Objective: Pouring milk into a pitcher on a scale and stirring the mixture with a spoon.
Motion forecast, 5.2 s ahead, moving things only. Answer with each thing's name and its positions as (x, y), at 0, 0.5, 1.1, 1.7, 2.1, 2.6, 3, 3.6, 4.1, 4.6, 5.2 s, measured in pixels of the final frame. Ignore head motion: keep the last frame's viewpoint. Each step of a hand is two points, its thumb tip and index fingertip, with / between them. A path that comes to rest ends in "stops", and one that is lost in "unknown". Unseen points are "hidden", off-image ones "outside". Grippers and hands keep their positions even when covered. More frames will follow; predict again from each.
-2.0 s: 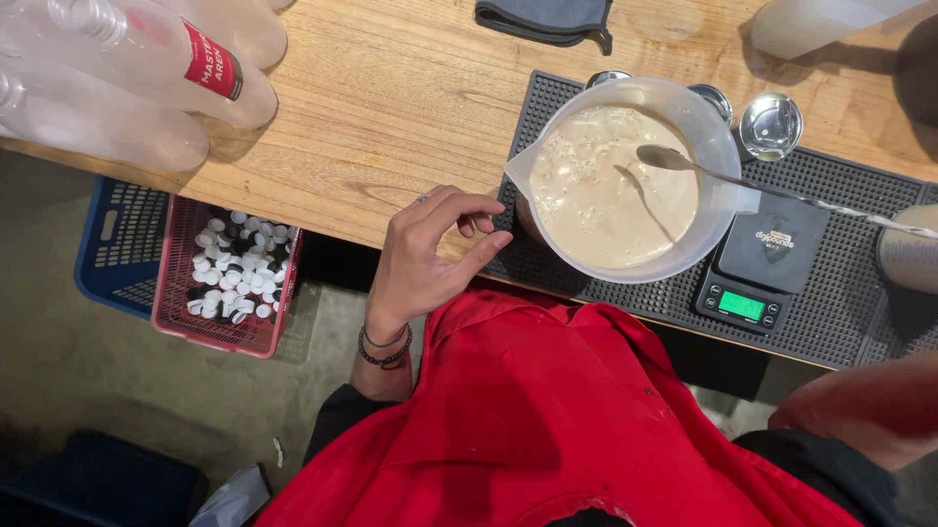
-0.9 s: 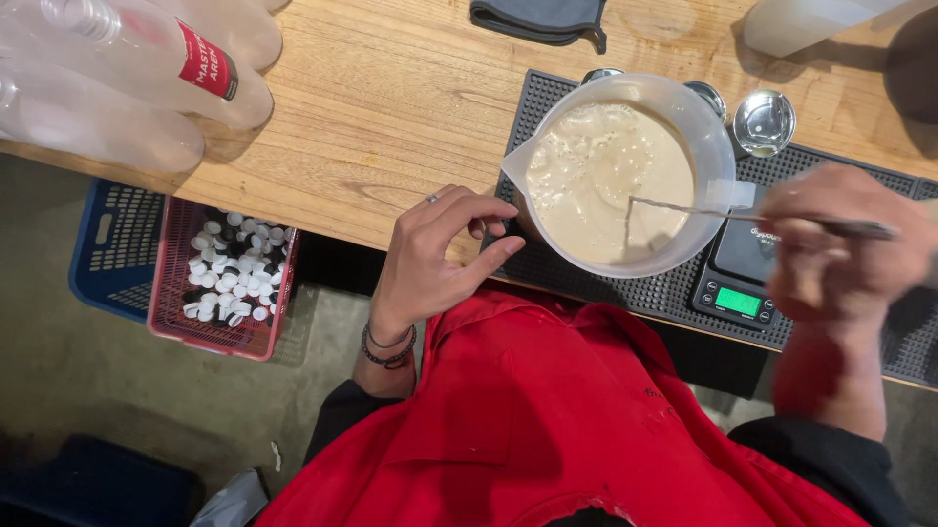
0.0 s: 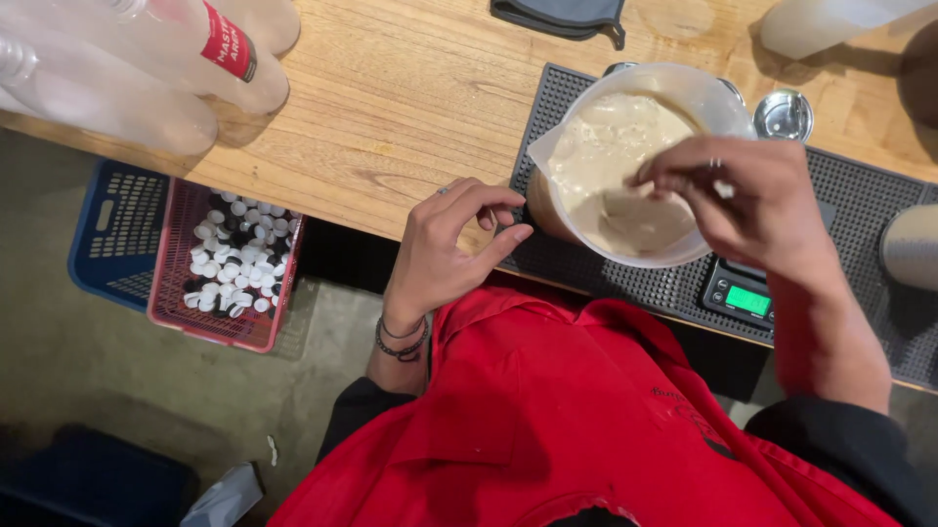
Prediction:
long twisted metal bar spoon: (667, 183) (711, 155) (720, 142) (719, 149) (695, 164) (693, 145) (723, 147) (731, 159) (702, 183) (714, 158) (706, 159)
left hand: (528, 227)/(519, 205) (531, 213)/(523, 191) (545, 217)/(536, 180) (564, 227)/(548, 151) (564, 224)/(549, 144) (564, 225)/(551, 147) (555, 227)/(551, 142) (521, 168)/(524, 149) (529, 170)/(524, 148) stops
right hand: (658, 177)/(646, 173) (716, 137)/(697, 162) (730, 119)/(707, 139) (713, 135)/(696, 149) (709, 157)/(681, 167) (699, 136)/(686, 158) (729, 130)/(716, 146) (748, 138)/(730, 161) (699, 170)/(690, 193) (726, 145)/(717, 163) (709, 145)/(706, 172)

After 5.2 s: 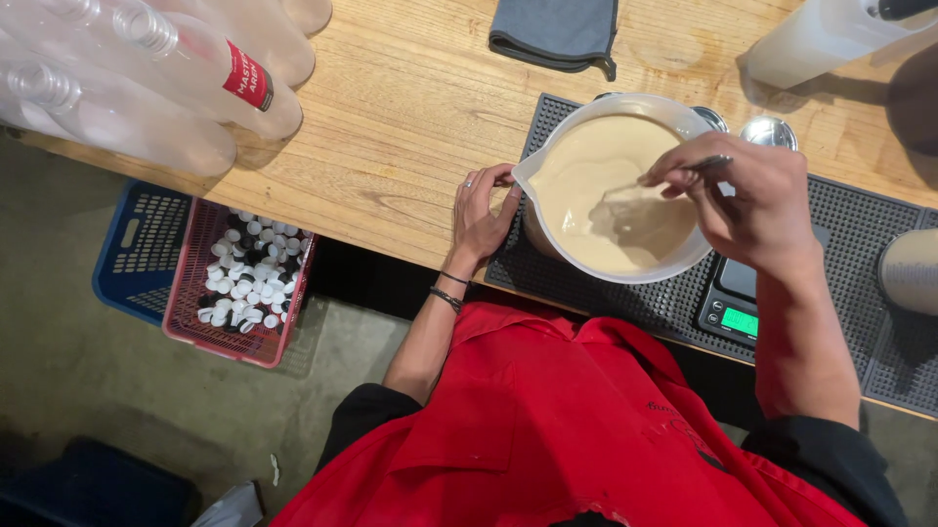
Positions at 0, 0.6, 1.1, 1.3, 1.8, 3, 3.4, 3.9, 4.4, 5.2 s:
long twisted metal bar spoon: (671, 176) (643, 183) (642, 195) (662, 158) (644, 165) (635, 207) (654, 135) (656, 150) (647, 197) (661, 149)
right hand: (673, 163)/(672, 188) (661, 167)/(631, 181) (633, 195)/(633, 208) (671, 147)/(654, 153) (658, 153)/(626, 166) (628, 204)/(624, 221) (662, 114)/(644, 116) (659, 144)/(643, 149) (627, 207)/(618, 217) (703, 163)/(648, 151)

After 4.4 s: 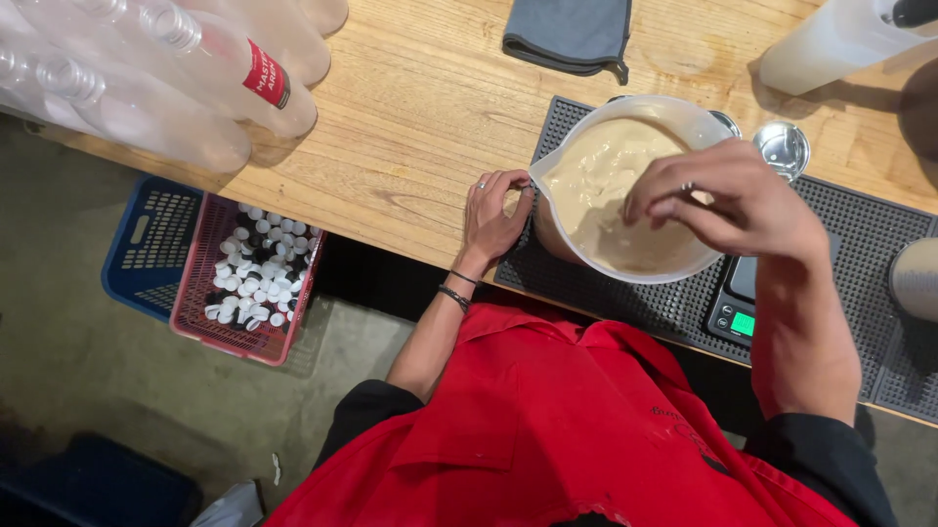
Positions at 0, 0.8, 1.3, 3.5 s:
long twisted metal bar spoon: (664, 201) (678, 153) (677, 157) (737, 211)
left hand: (529, 193)/(529, 180) (528, 194)/(530, 181) (530, 194)/(531, 182) outside
right hand: (644, 209)/(634, 220) (720, 168)/(665, 156) (710, 156)/(662, 157) (741, 206)/(724, 213)

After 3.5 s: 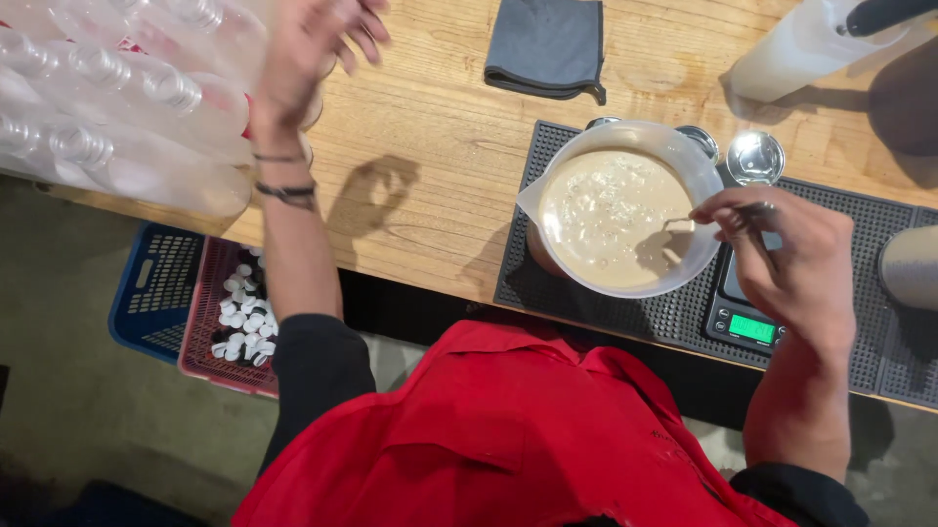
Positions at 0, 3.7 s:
left hand: (360, 22)/(373, 35) (528, 269)/(515, 248)
right hand: (722, 211)/(706, 218) outside/(919, 78)

